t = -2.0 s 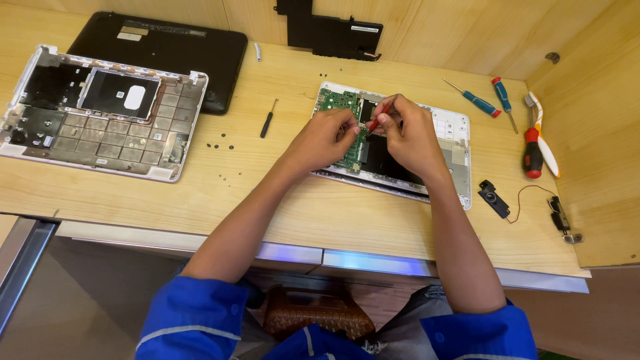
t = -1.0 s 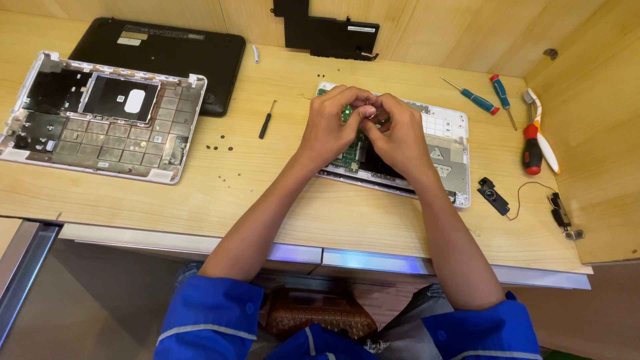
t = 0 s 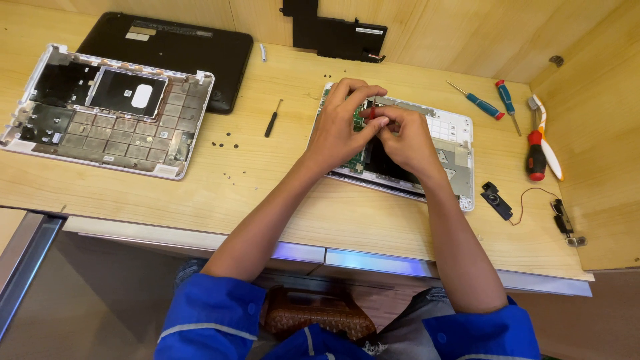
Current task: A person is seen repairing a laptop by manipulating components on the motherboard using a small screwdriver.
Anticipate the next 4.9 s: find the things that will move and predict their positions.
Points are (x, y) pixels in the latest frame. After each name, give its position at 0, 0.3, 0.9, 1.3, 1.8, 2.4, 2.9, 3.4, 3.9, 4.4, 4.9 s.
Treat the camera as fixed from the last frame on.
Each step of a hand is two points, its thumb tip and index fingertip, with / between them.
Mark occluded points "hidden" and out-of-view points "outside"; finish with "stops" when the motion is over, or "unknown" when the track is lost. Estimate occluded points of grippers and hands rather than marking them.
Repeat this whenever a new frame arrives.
small red precision screwdriver: (372, 113) (379, 116) (371, 116) (376, 114) (378, 117) (380, 110) (378, 109) (374, 125) (375, 122) (390, 106) (379, 110)
left hand: (383, 119)/(382, 94) (386, 120)/(380, 103) (372, 115)/(380, 91) (370, 110)/(367, 89) (380, 116)/(380, 111) (376, 115)/(385, 115) (373, 115)/(381, 118) (275, 116)/(283, 107) (238, 176)/(241, 174) (252, 151)/(250, 151) (243, 173)/(245, 171)
right hand: (371, 124)/(364, 116) (370, 126)/(374, 126) (368, 126)/(369, 115) (371, 126)/(373, 122) (372, 124)/(383, 127) (381, 107)/(375, 89) (377, 106)/(373, 96) (379, 108)/(379, 113) (370, 118)/(377, 115) (384, 109)/(385, 109) (375, 115)/(379, 113)

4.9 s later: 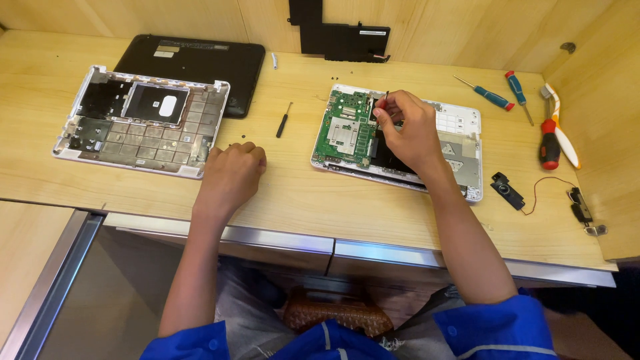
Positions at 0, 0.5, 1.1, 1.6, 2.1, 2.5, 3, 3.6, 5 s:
small red precision screwdriver: (381, 105) (380, 104) (381, 104) (421, 81) (410, 86) (408, 86) (405, 87) (407, 88) (396, 95)
tiny dark screw: hidden hidden hidden (358, 77) (374, 76) (373, 81) (370, 81) (372, 84) (369, 93)
left hand: (257, 170)/(259, 169) (255, 163)/(253, 165) (273, 158)/(270, 157) (357, 78)/(354, 70) (372, 80)/(368, 70) (370, 81)/(366, 75) (368, 80)/(364, 75) (366, 81)/(365, 79) (365, 89)/(363, 88)
right hand: (377, 110)/(380, 108) (376, 109)/(378, 107) (377, 111)/(379, 107) (426, 78)/(426, 74) (416, 84)/(415, 83) (417, 83)/(415, 83) (412, 85)/(411, 84) (412, 84)/(413, 83) (394, 94)/(401, 89)

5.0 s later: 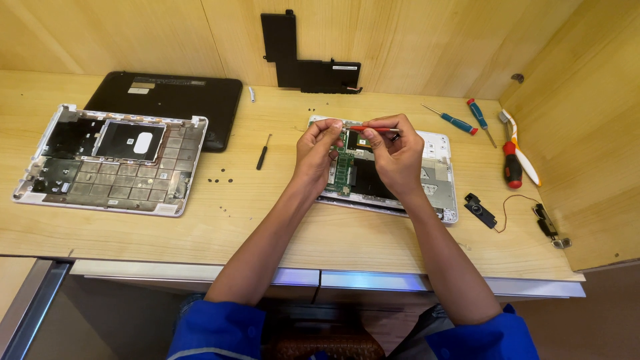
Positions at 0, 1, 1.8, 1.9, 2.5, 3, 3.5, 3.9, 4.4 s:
small red precision screwdriver: (369, 129) (377, 128) (345, 124) (337, 119) (317, 132) (314, 132) (317, 127) (311, 126) (306, 124)
tiny dark screw: (344, 127) (355, 144) (334, 146) (325, 141) hidden hidden hidden hidden hidden
left hand: (340, 123)/(338, 122) (313, 126)/(311, 123) (302, 124)/(305, 121) (299, 122)/(303, 120) (299, 120)/(304, 119) (300, 120)/(304, 120) (324, 127)/(317, 118) (311, 123)/(316, 117) (311, 124)/(309, 118)
right hand: (368, 129)/(373, 124) (372, 122)/(376, 123) (341, 121)/(342, 124) (329, 116)/(332, 119) (312, 130)/(315, 132) (309, 133)/(312, 134) (309, 130)/(320, 136) (303, 138)/(301, 135) (301, 138)/(302, 134)

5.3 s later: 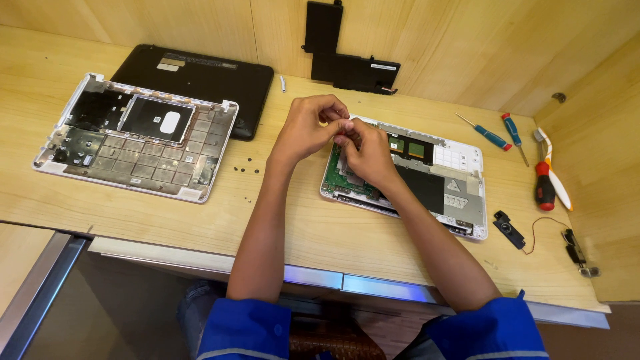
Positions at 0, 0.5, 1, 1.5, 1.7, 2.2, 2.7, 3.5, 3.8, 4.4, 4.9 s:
left hand: (351, 125)/(351, 117) (351, 123)/(357, 117) (351, 125)/(363, 116) (350, 126)/(346, 122) (354, 129)/(351, 124) (345, 126)/(343, 121) (343, 122)/(336, 117) (349, 127)/(349, 120) (353, 130)/(354, 125) stops
right hand: (338, 137)/(342, 137) (341, 138)/(340, 138) (336, 138)/(344, 137) (339, 136)/(336, 132) (343, 137)/(346, 136) (340, 150)/(342, 138) (344, 151)/(344, 148) (344, 140)/(339, 132) (342, 140)/(339, 138) stops

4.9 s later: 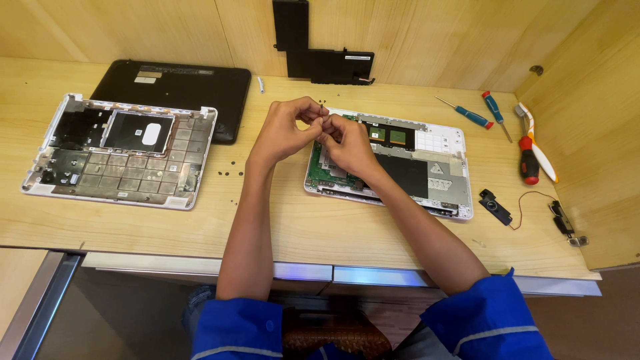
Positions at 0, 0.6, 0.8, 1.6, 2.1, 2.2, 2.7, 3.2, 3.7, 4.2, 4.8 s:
small red precision screwdriver: (325, 124) (326, 118) (325, 118) (344, 119) (347, 118) (356, 113) (376, 101) (371, 104) (371, 106) (372, 107) (368, 111)
tiny dark screw: hidden hidden hidden hidden hidden hidden (342, 96) (336, 99) (335, 101) (337, 106) (336, 109)
left hand: (323, 123)/(325, 118) (244, 112)/(251, 103) (219, 151)/(222, 146) (227, 208)/(232, 202) (236, 194)/(237, 192) (245, 167)/(244, 169) (336, 93)/(342, 91) (328, 93)/(338, 99) (327, 93)/(338, 102) (329, 96)/(338, 105) (329, 99)/(337, 109)
right hand: (315, 134)/(319, 134) (318, 126)/(321, 120) (316, 124)/(322, 117) (329, 119)/(330, 118) (333, 119)/(334, 117) (339, 113)/(339, 112) (365, 97)/(364, 90) (358, 101)/(356, 95) (357, 103)/(356, 97) (358, 103)/(357, 99) (350, 109)/(351, 106)

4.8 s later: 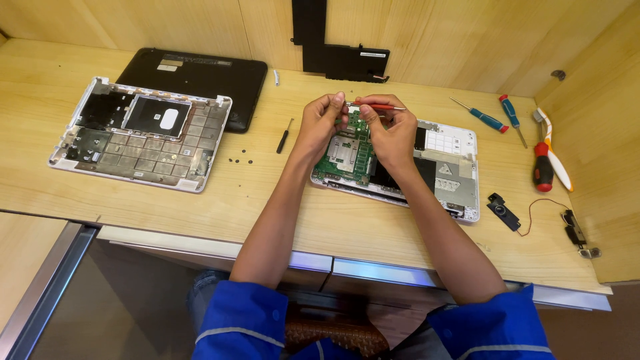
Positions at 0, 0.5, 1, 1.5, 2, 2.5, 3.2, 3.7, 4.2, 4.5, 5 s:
small red precision screwdriver: (377, 106) (381, 102) (378, 103) (360, 88) (360, 85) (353, 88) (343, 87) (339, 78) (340, 77) (343, 81) (337, 82)
left hand: (341, 93)/(348, 103) (334, 92)/(347, 102) (321, 100)/(322, 106) (332, 113)/(332, 108) (329, 113)/(332, 106) (328, 112)/(334, 107) (327, 96)/(334, 81) (343, 84)/(341, 80) (342, 82)/(342, 67) (347, 82)/(345, 79) (336, 85)/(343, 73)
right hand: (360, 102)/(361, 100) (367, 97)/(366, 93) (364, 102)/(364, 104) (347, 93)/(350, 96) (351, 88)/(351, 88) (344, 92)/(344, 92) (332, 94)/(344, 97) (337, 93)/(340, 90) (339, 95)/(336, 75) (336, 98)/(340, 89) (334, 92)/(331, 86)

